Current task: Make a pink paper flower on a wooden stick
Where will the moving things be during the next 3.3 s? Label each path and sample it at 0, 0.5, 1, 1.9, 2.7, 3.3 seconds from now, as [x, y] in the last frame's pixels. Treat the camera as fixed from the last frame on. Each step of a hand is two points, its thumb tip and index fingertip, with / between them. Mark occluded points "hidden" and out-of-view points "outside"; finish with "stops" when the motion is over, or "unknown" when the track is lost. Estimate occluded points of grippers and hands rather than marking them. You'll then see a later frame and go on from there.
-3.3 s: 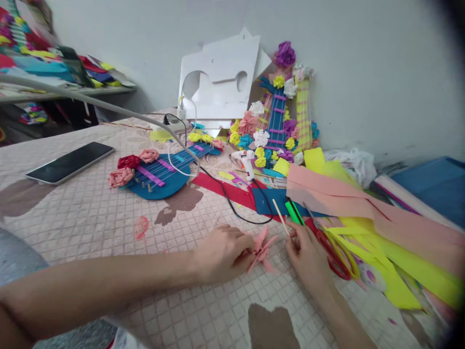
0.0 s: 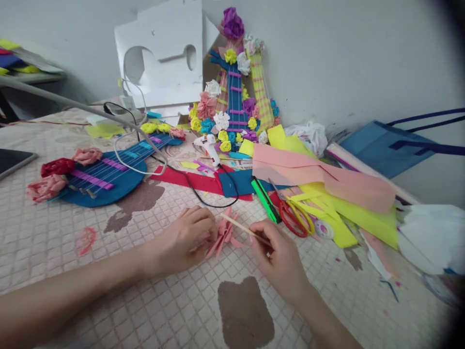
wooden stick: [243, 228] [213, 249] [230, 246] [237, 241] [237, 247] [234, 252]
pink paper flower: [225, 236] [226, 233] [236, 229] [229, 229] stops
left hand: [205, 243]/[215, 243] [213, 250]/[210, 251] [213, 245]/[218, 245] [210, 236]/[214, 242] [224, 255]/[228, 257] [224, 254]/[226, 259]
right hand: [253, 240]/[249, 239] [223, 257]/[223, 258] [245, 251]/[240, 255] [251, 249]/[251, 256] [244, 250]/[244, 253] [239, 255]/[239, 257]

